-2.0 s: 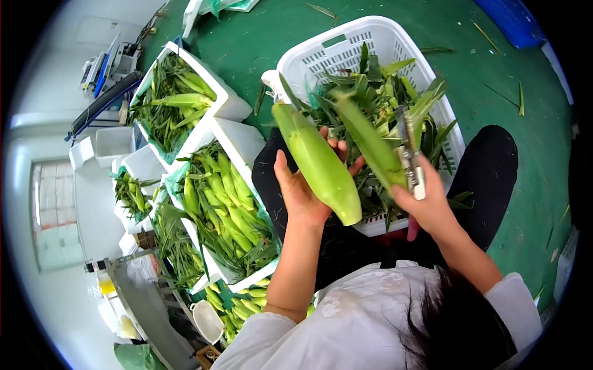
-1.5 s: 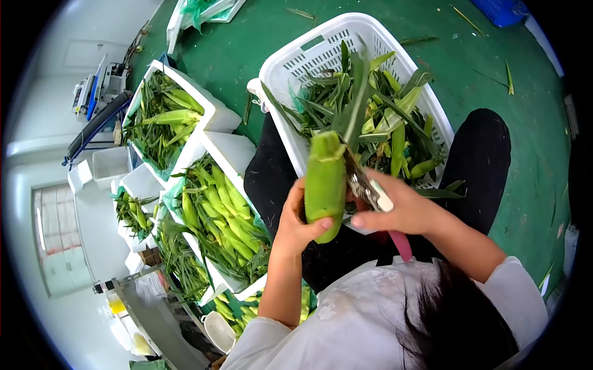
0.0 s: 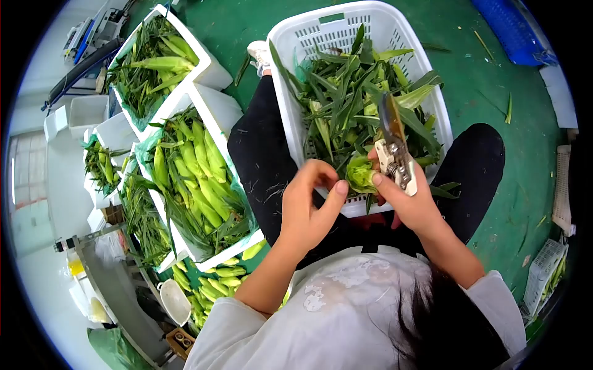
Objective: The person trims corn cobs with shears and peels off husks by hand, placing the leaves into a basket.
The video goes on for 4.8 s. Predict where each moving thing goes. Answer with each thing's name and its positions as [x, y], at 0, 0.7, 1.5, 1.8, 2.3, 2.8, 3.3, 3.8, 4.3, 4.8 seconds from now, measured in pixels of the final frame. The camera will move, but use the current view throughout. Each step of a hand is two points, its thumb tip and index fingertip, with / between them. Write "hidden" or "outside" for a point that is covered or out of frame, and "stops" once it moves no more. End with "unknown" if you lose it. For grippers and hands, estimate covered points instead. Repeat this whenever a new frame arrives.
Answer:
pruning shears with pink handles: [397, 162] [413, 176] [352, 216] [380, 206] [381, 176] [385, 164] [418, 158] [422, 184] [411, 177] [386, 168]
green corn cob: [362, 176] [337, 197] hidden hidden hidden hidden hidden hidden hidden hidden
green corn cob: [215, 157] [215, 157] [215, 157] [216, 158] [218, 160] [285, 138] [348, 141] [337, 160] [317, 105] [313, 121]
left hand: [348, 184]/[334, 172] [315, 167]/[362, 177] [178, 290]/[175, 290] [215, 141]/[209, 149] [219, 151]/[210, 156] [285, 146]/[279, 122] [334, 184]/[332, 132] [327, 190]/[336, 143] [310, 93]/[313, 87] [284, 113]/[303, 104]
right hand: [375, 178]/[372, 157] [389, 212]/[374, 184] [355, 239]/[340, 213] [382, 235]/[357, 216] [383, 205]/[356, 207] [374, 201]/[380, 144] [414, 197]/[402, 139] [416, 215]/[400, 185] [401, 199]/[388, 175] [370, 185]/[373, 179]

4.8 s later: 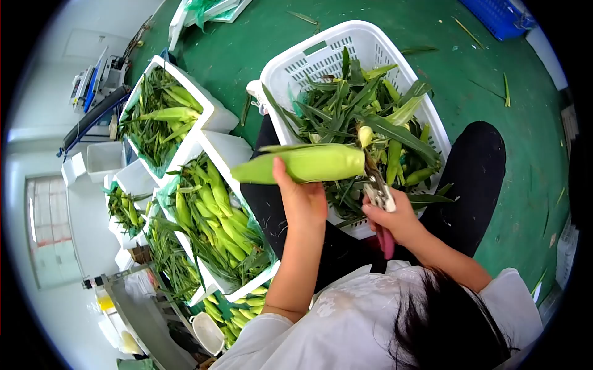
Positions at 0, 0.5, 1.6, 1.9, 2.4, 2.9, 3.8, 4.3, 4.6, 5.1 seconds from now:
pruning shears with pink handles: [378, 192] [373, 179] [346, 237] [371, 222] [317, 210] [384, 199] [398, 198] [380, 213] [377, 190] [378, 144]
green corn cob: [220, 192] [220, 192] [220, 192] [217, 184] [268, 207] [310, 203] [324, 206] [292, 157] [302, 170] [328, 174]
left hand: [276, 161]/[294, 147] [301, 167]/[311, 151] [196, 276]/[193, 272] [221, 180]/[214, 181] [279, 225]/[254, 199] [317, 231]/[311, 183] [323, 215]/[344, 204] [282, 150]/[272, 138] [281, 165]/[282, 155] [335, 181]/[321, 148]
right hand: [364, 211]/[368, 204] [367, 208]/[364, 178] [354, 272]/[344, 243] [369, 252]/[361, 226] [320, 242]/[315, 192] [377, 228]/[374, 215] [394, 229]/[383, 211] [368, 234]/[364, 209] [362, 211]/[368, 195] [355, 171]/[356, 147]

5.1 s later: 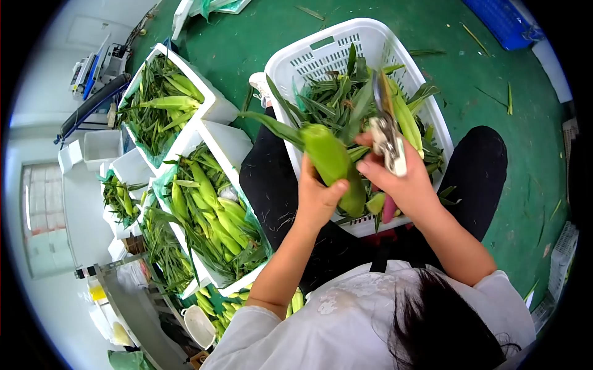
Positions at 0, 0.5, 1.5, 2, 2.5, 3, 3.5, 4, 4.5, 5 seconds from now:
pruning shears with pink handles: [388, 141] [469, 122] [411, 177] [358, 183] [362, 205] [384, 209] [386, 173] [409, 150] [419, 202] [410, 215]
green corn cob: [334, 169] [266, 162] [347, 203] [226, 247] hidden hidden hidden hidden hidden hidden
green corn cob: [205, 186] [205, 186] [205, 186] [205, 186] [205, 186] [206, 185] [316, 195] [360, 163] [348, 214] [304, 156]
corn husk with long leaf: hidden [402, 144] [347, 161] stops
left hand: [343, 176]/[328, 143] [248, 169]/[256, 142] [363, 228]/[368, 179] [225, 258]/[240, 247] [204, 314]/[202, 312] [210, 184]/[192, 182] [287, 183]/[323, 169] [367, 184]/[348, 142] [338, 216]/[358, 199] [290, 146]/[290, 130]
right hand: [364, 167]/[366, 143] [447, 129]/[448, 113] [391, 213]/[383, 187] [353, 206]/[352, 190] [359, 219]/[356, 214] [378, 219]/[373, 211] [369, 199]/[370, 166] [406, 164]/[414, 127] [421, 233]/[394, 207] [396, 236]/[392, 208]

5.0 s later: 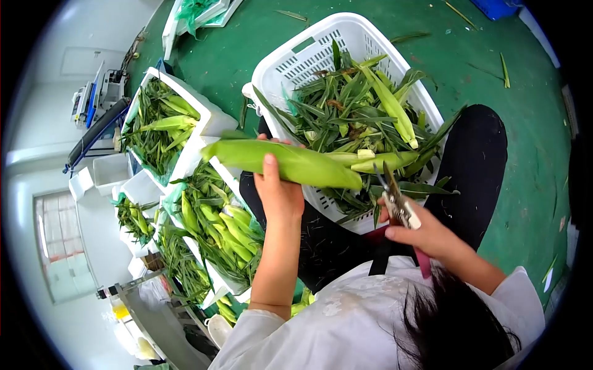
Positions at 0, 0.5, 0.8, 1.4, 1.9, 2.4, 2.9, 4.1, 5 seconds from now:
pruning shears with pink handles: [400, 209] [374, 183] [403, 176] [361, 186] [366, 223] [383, 207] [322, 196] [386, 175] [390, 172]
green corn cob: [285, 163] [290, 167] [291, 171] [235, 303] hidden hidden hidden hidden hidden
green corn cob: [239, 234] [239, 234] [239, 234] [239, 234] [239, 234] [236, 230] [260, 185] [317, 177] [289, 169]
left hand: [267, 157]/[270, 139] [261, 170]/[273, 153] [266, 165]/[273, 151] [221, 307]/[232, 294] [212, 283]/[210, 278] [212, 211]/[211, 216] [245, 217]/[248, 188] [308, 199]/[333, 168] [303, 169]/[291, 151]
right hand: [386, 232]/[381, 204] [361, 202]/[363, 192] [380, 196]/[387, 164] [360, 192]/[356, 186] [373, 240]/[359, 224] [383, 225]/[376, 209] [319, 232]/[316, 183] [376, 207]/[375, 197] [371, 194]/[371, 188]

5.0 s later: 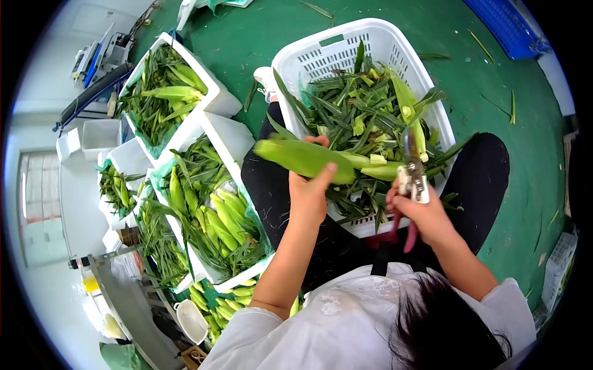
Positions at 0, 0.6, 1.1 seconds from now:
pruning shears with pink handles: [413, 180] [403, 183] [395, 194]
green corn cob: [306, 160] [346, 187] [373, 184]
left hand: [329, 162]/[315, 141] [343, 179]/[329, 161] [375, 200]/[358, 203]
right hand: [393, 199]/[392, 192] [385, 207]/[380, 188] [383, 200]/[383, 179]

